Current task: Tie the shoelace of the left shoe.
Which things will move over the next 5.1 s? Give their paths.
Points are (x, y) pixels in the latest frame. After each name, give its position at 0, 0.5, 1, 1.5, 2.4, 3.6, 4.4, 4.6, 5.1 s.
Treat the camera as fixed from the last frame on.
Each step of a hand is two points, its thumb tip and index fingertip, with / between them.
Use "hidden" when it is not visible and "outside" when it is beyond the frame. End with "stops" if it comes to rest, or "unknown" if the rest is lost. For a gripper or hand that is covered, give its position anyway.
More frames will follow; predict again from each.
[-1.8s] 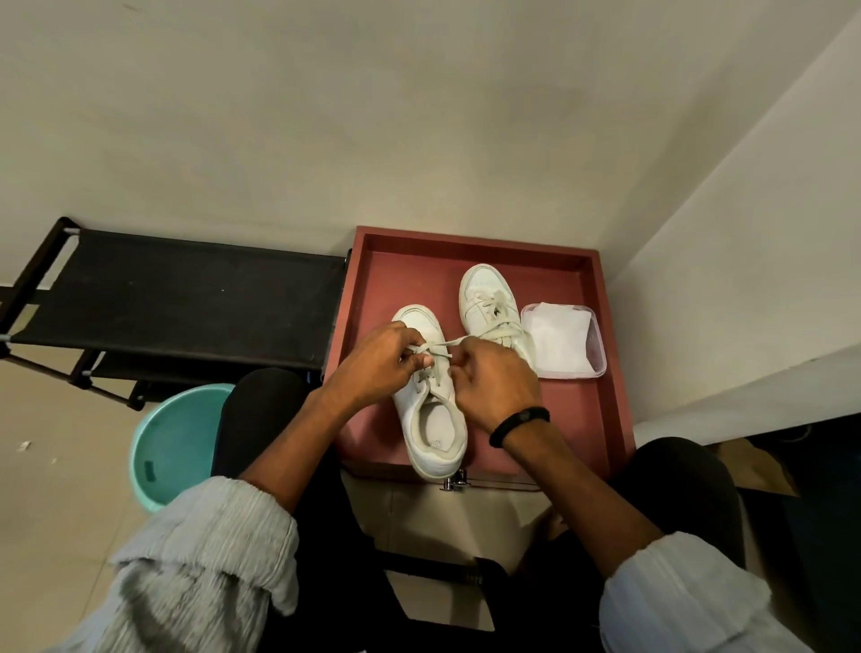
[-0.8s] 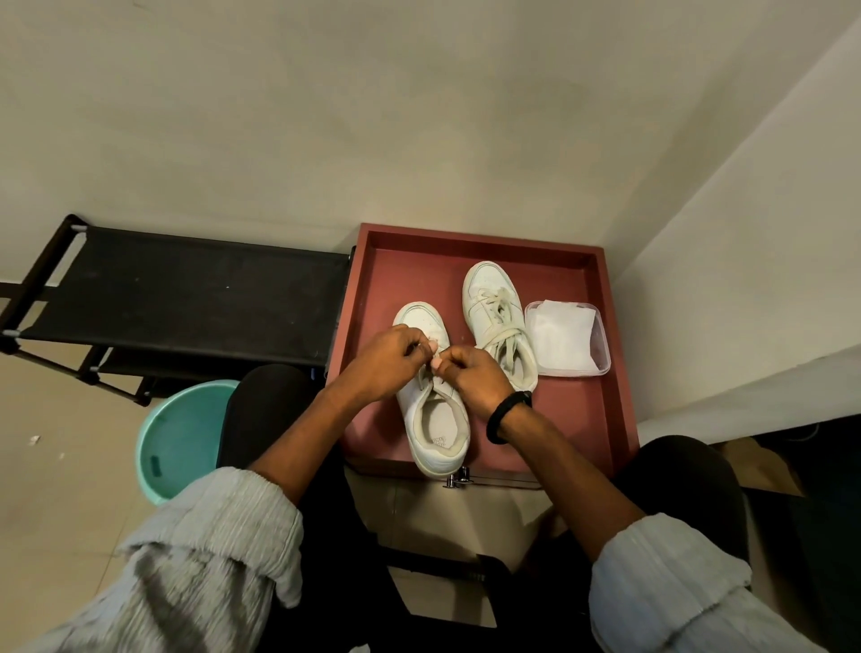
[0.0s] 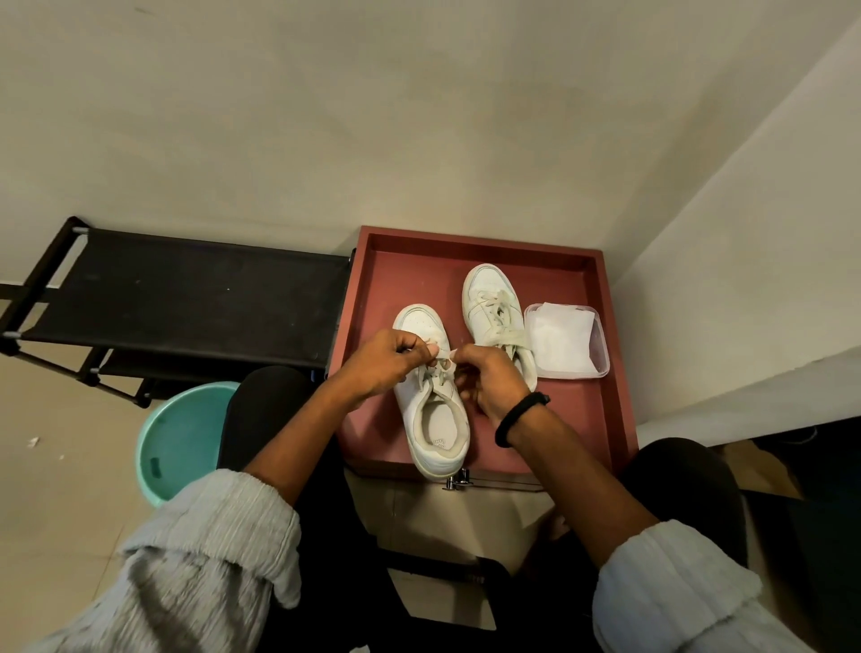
white shoelace: (439, 359) (435, 362) (435, 360) (426, 357) (436, 371) (435, 384) stops
left hand: (438, 346)/(435, 366) (434, 349)/(427, 368) (424, 347)/(418, 362) (352, 359)/(352, 364) (411, 381)/(418, 362) (405, 391)/(404, 386) (401, 386)/(398, 380) (402, 385)/(399, 378) (403, 386)/(403, 387)
right hand: (453, 357)/(450, 364) (439, 366)/(447, 379) (471, 338)/(470, 350) (577, 305)/(573, 327) (458, 364)/(455, 361) (484, 375)/(482, 380) (484, 374)/(486, 377) (486, 374)/(486, 380) (465, 393)/(466, 400)

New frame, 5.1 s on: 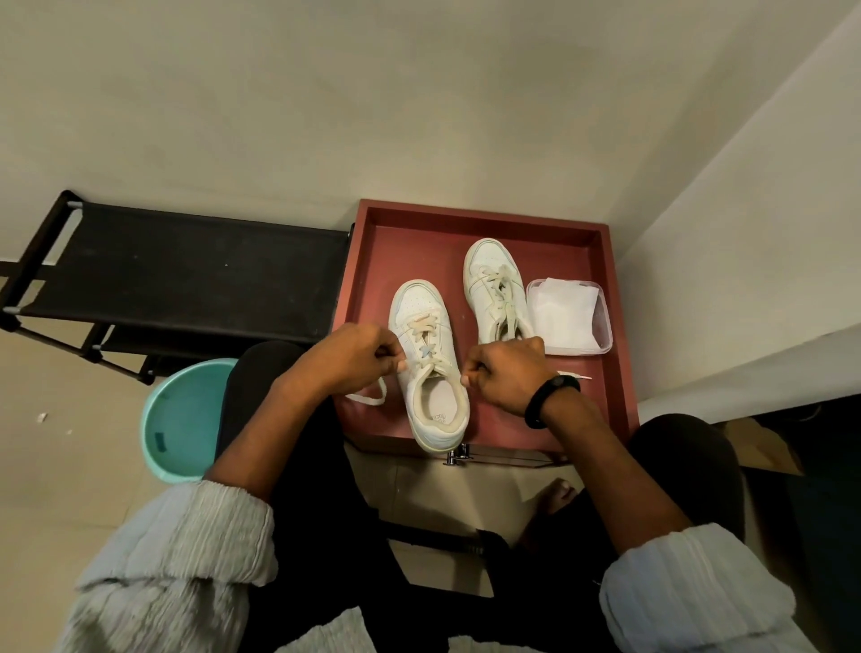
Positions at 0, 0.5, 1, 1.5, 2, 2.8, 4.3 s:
white shoelace: (432, 364) (432, 353) (432, 341) (432, 334) (431, 336) (431, 338) (428, 344)
left hand: (403, 361)/(403, 362) (423, 328)/(433, 337) (420, 325)/(426, 321) (421, 337)/(425, 321) (426, 337)/(429, 327) (427, 339)/(422, 336) (419, 330)/(415, 338)
right hand: (466, 369)/(467, 376) (461, 328)/(455, 332) (447, 324)/(434, 325) (440, 342)/(438, 327) (436, 335)/(437, 327) (439, 330)/(432, 328) (442, 335)/(445, 331)

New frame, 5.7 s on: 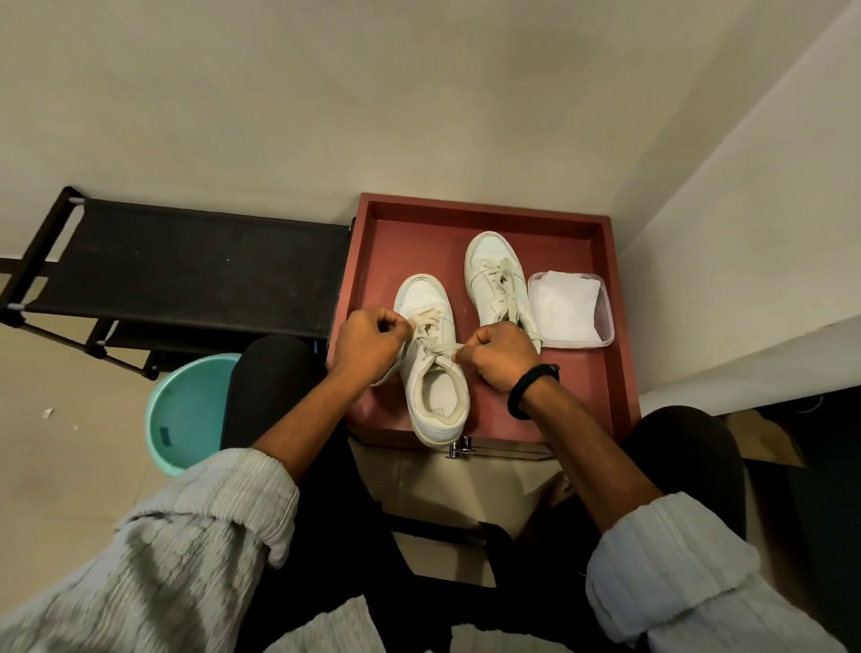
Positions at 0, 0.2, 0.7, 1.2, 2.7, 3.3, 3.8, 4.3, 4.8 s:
left hand: (409, 322)/(407, 331) (405, 317)/(400, 324) (406, 331)/(406, 339) (412, 323)/(409, 333) (433, 358)/(438, 345) (432, 339)/(431, 340) (437, 345)/(432, 343) (431, 340)/(430, 348) (428, 340)/(429, 347)
right hand: (457, 354)/(466, 364) (464, 363)/(477, 369) (465, 371)/(470, 377) (455, 367)/(458, 364) (481, 355)/(484, 343) (545, 304)/(529, 276) (524, 284)/(521, 296) (495, 334)/(486, 312) (469, 339)/(465, 332)

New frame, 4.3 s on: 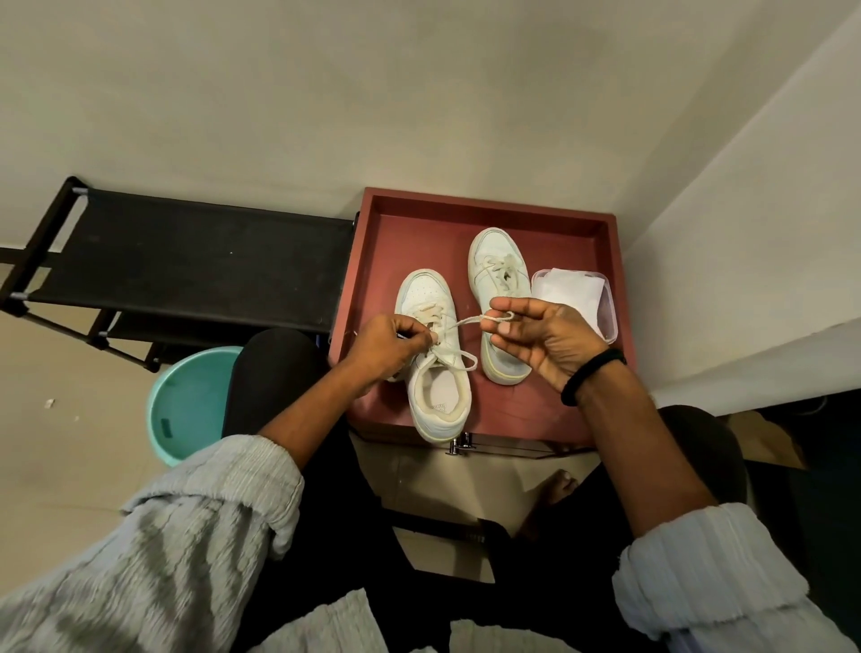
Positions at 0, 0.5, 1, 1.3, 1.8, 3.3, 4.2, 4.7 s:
left hand: (434, 337)/(433, 344) (431, 337)/(432, 343) (429, 354)/(433, 343) (429, 352)/(432, 343) (430, 351)/(433, 343) (428, 353)/(435, 346) (422, 346)/(427, 342) (421, 351)/(420, 347)
right hand: (499, 331)/(491, 309) (473, 336)/(469, 329) (445, 353)/(446, 350) (446, 353)/(447, 354) (445, 352)/(449, 354) (425, 347)/(446, 367) (431, 354)/(436, 344) (432, 353)/(437, 348)

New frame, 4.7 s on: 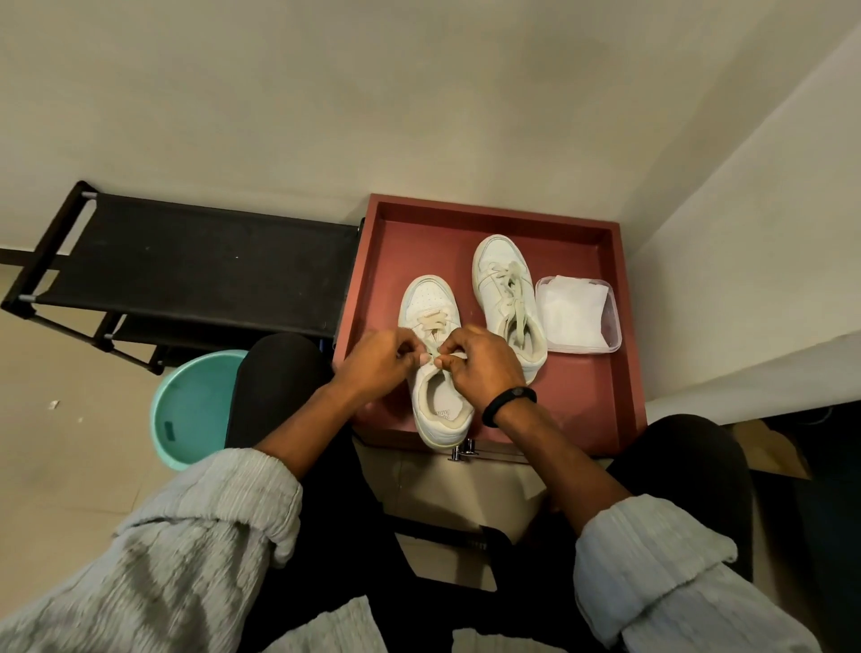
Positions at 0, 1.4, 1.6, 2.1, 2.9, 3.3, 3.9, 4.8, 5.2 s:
left hand: (425, 356)/(424, 353) (416, 345)/(424, 347) (401, 340)/(411, 346) (397, 350)/(402, 355) (415, 340)/(411, 336) (369, 301)/(375, 292) (436, 307)/(443, 295) (449, 312)/(441, 341) (450, 356)/(426, 353)
right hand: (436, 358)/(441, 353) (440, 370)/(449, 345) (441, 369)/(454, 347) (448, 379)/(464, 385) (442, 386)/(458, 391) (446, 376)/(461, 386) (439, 329)/(440, 326) (461, 324)/(452, 319) (477, 325)/(465, 316)

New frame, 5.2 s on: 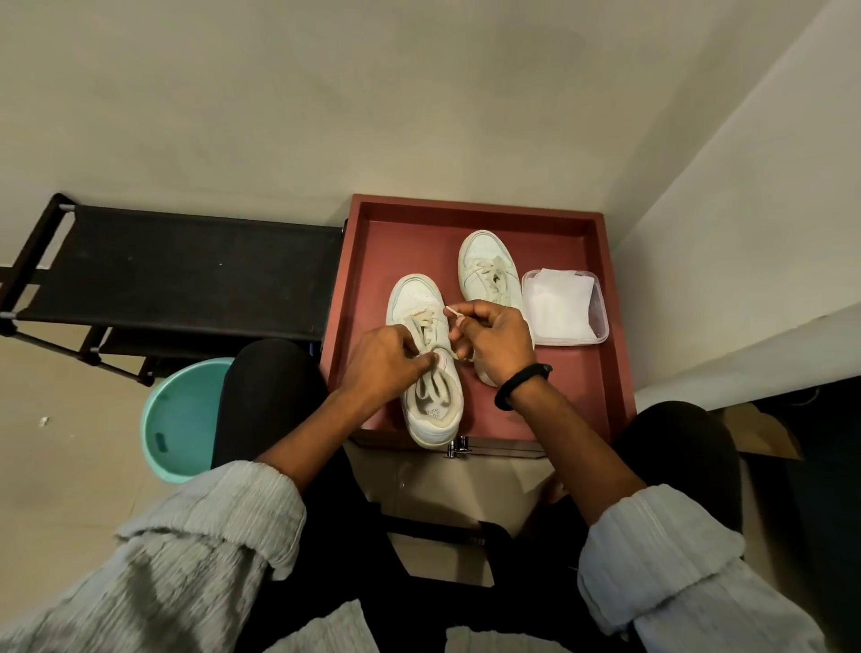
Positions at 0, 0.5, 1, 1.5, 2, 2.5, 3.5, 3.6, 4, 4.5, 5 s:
left hand: (437, 355)/(413, 352) (420, 363)/(420, 359) (433, 361)/(418, 359) (427, 365)/(422, 356) (426, 364)/(418, 362) (428, 364)/(419, 358) (422, 360)/(422, 365) stops
right hand: (463, 322)/(450, 313) (444, 341)/(440, 341) (441, 341)/(437, 341) (443, 347)/(437, 352) (443, 347)/(429, 351) (448, 359)/(438, 360) (429, 365)/(431, 349) (429, 366)/(431, 350) (428, 362)/(430, 348) (425, 370)/(428, 358) (426, 366)/(428, 356)

